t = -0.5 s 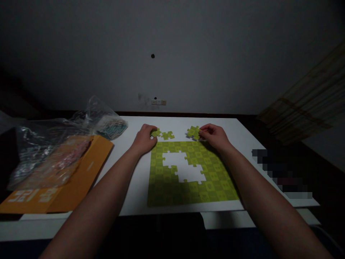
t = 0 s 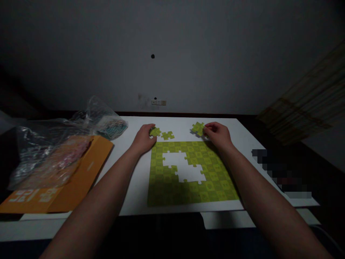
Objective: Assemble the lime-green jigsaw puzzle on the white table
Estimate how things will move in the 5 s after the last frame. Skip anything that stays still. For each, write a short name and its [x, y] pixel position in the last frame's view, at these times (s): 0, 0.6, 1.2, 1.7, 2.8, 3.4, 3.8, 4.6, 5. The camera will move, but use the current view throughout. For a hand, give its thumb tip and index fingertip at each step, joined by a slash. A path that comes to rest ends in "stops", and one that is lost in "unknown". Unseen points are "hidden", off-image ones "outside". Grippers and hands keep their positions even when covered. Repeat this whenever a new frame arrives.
lime-green jigsaw piece: [155, 132] [155, 132] [155, 132] [155, 132] [164, 136] [165, 136] [153, 133] [152, 133] [155, 133]
lime-green jigsaw piece: [198, 129] [198, 129] [197, 130] [198, 131] [197, 132] [197, 132] [196, 131] [190, 134] [196, 131]
left hand: [154, 137]/[155, 126] [154, 137]/[155, 126] [154, 137]/[154, 127] [154, 137]/[155, 127] [165, 142]/[167, 130] [165, 144]/[167, 126] [154, 137]/[154, 127] [152, 137]/[150, 132] [151, 138]/[152, 134]
right hand: [201, 128]/[204, 127] [201, 128]/[204, 128] [201, 129]/[204, 128] [200, 129]/[203, 128] [201, 133]/[199, 128] [201, 133]/[199, 129] [199, 133]/[199, 132] [198, 135]/[196, 135] [200, 131]/[200, 129]

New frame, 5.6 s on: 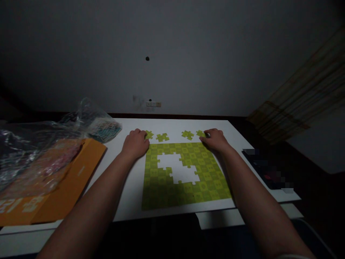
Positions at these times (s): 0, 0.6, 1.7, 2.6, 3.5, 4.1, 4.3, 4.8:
lime-green jigsaw piece: [201, 134] [183, 143] [174, 156] [182, 159] [192, 172] [182, 160] [179, 162] [177, 159]
right hand: [199, 138]/[204, 136] [183, 146]/[181, 137] [174, 153]/[172, 150] [180, 154]/[177, 150] [190, 168]/[190, 165] [185, 160]/[178, 153] [181, 162]/[178, 158] [179, 155]/[180, 153]

